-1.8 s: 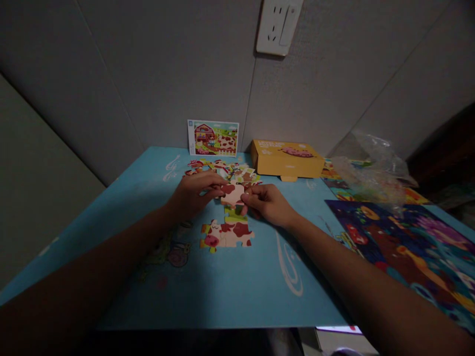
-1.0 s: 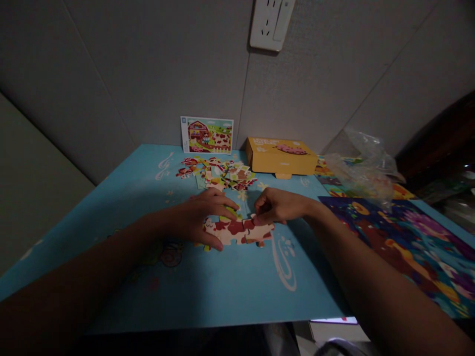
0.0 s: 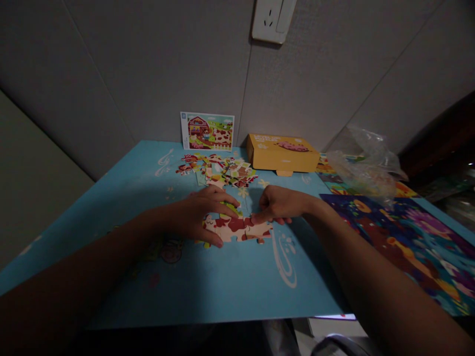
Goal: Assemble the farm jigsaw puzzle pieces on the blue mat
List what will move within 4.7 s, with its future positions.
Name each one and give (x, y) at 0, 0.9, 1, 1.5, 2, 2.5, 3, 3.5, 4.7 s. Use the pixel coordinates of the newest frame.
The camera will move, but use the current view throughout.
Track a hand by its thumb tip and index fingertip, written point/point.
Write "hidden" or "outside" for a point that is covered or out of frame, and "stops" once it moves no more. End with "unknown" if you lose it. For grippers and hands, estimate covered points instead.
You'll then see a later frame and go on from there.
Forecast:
pink piece with brown cow spots: (258, 228) (244, 200) (243, 183) (236, 173) (225, 183) stops
cow rump piece with green edge: hidden hidden hidden hidden (199, 155) (226, 188) (229, 198) (256, 228) (253, 232)
left hand: (222, 249)/(240, 222) (225, 223)/(232, 216) (215, 185)/(214, 190) (205, 160)/(195, 153) (198, 151)/(193, 151) (231, 190)/(227, 181) (232, 206)/(233, 195) (229, 244)/(242, 222) (232, 221)/(239, 218)
right hand: (249, 227)/(273, 221) (242, 200)/(256, 200) (243, 186)/(257, 188) (239, 183)/(244, 183) (238, 183)/(240, 175) (234, 193)/(233, 187) (239, 216)/(231, 199) (254, 224)/(257, 216) (242, 222)/(255, 217)

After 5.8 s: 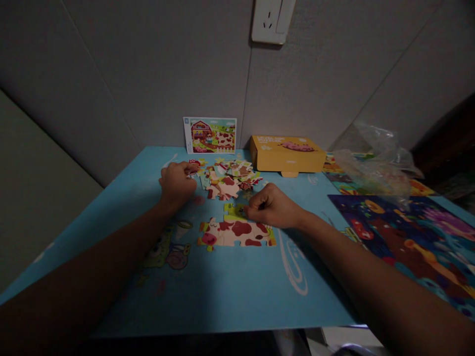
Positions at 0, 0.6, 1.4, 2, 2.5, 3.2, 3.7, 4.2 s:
left hand: (190, 181)/(194, 169) (195, 175)/(191, 167) (208, 181)/(206, 175) (198, 180)/(207, 168) (199, 177)/(205, 173) (208, 178)/(203, 177) (206, 177)/(199, 170) (198, 171)/(189, 163)

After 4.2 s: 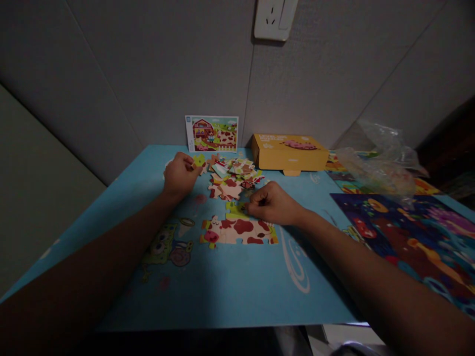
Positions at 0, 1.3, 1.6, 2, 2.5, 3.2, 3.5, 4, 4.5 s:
pink piece with brown cow spots: (232, 187) (211, 178) hidden hidden hidden hidden hidden hidden hidden
brown, white and green puzzle piece: hidden hidden hidden (232, 179) (232, 181) (234, 174) (234, 175) (198, 170) hidden
left hand: (200, 169)/(191, 161) (212, 181)/(216, 174) (223, 190)/(232, 177) (223, 190)/(228, 177) (223, 188)/(229, 180) (225, 182)/(228, 161) (225, 182)/(227, 163) (200, 170)/(192, 159) (224, 185)/(229, 178)
right hand: (250, 208)/(267, 212) (248, 182)/(250, 175) (245, 187)/(241, 179) (240, 190)/(240, 180) (246, 187)/(243, 183) (244, 182)/(238, 163) (243, 184)/(238, 164) (247, 184)/(244, 170) (243, 190)/(237, 178)

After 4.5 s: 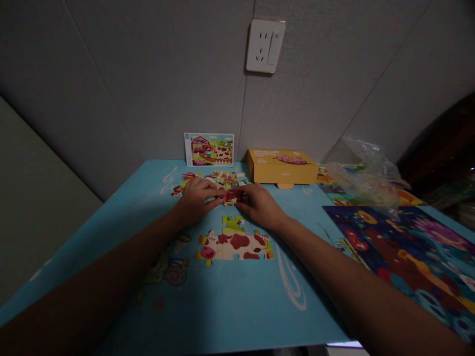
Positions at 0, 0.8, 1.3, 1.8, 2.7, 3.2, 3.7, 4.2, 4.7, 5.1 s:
purple and red puzzle piece: hidden hidden hidden (232, 188) (214, 180) hidden hidden hidden hidden hidden
left hand: (221, 199)/(225, 192) (208, 191)/(212, 183) (220, 203)/(228, 191) (224, 200)/(228, 181) (208, 192)/(207, 176) (215, 200)/(219, 182) (201, 185)/(206, 175) (214, 193)/(215, 179) (213, 192)/(211, 168) (216, 193)/(219, 175)

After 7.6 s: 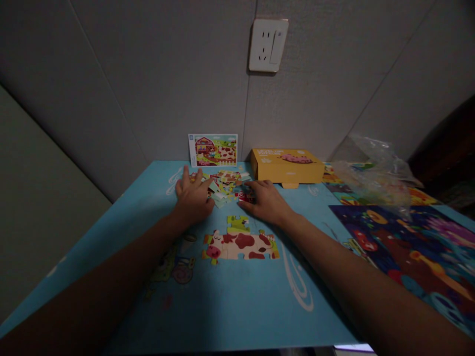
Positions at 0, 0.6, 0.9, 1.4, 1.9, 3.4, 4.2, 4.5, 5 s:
left hand: (209, 198)/(212, 177) (210, 196)/(210, 177) (220, 208)/(231, 187) (213, 193)/(205, 177) (207, 190)/(207, 184) (217, 193)/(211, 179) (206, 180)/(202, 168) (204, 187)/(196, 177) (221, 190)/(220, 176)
right hand: (240, 201)/(244, 184) (245, 200)/(246, 186) (249, 201)/(247, 187) (251, 203)/(252, 186) (250, 203)/(254, 187) (252, 189)/(253, 193) (254, 184)/(253, 189) (256, 190)/(259, 180) (239, 191)/(239, 175)

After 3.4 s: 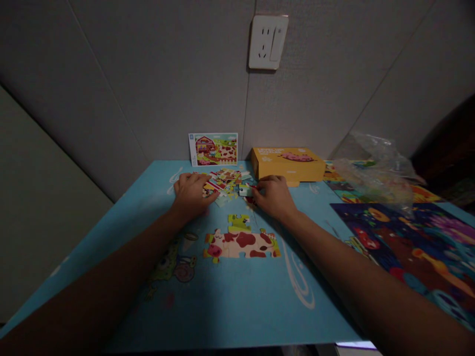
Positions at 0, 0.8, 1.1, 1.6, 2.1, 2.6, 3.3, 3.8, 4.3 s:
pink piece with brown cow spots: hidden hidden hidden hidden hidden hidden hidden (199, 186) (211, 185)
green and tan puzzle piece: hidden hidden hidden (231, 181) (249, 188) hidden hidden hidden hidden
left hand: (217, 192)/(211, 178) (207, 179)/(203, 167) (204, 186)/(196, 177) (221, 189)/(221, 175) (221, 191)/(219, 171) (212, 187)/(201, 171) (203, 189)/(197, 184) (205, 190)/(199, 179) (213, 179)/(205, 179)
right hand: (253, 188)/(254, 192) (254, 182)/(254, 187) (257, 189)/(260, 179) (240, 190)/(239, 174) (259, 184)/(257, 183) (255, 185)/(254, 182) (251, 189)/(251, 189) (252, 190)/(250, 190) (236, 198)/(238, 199)

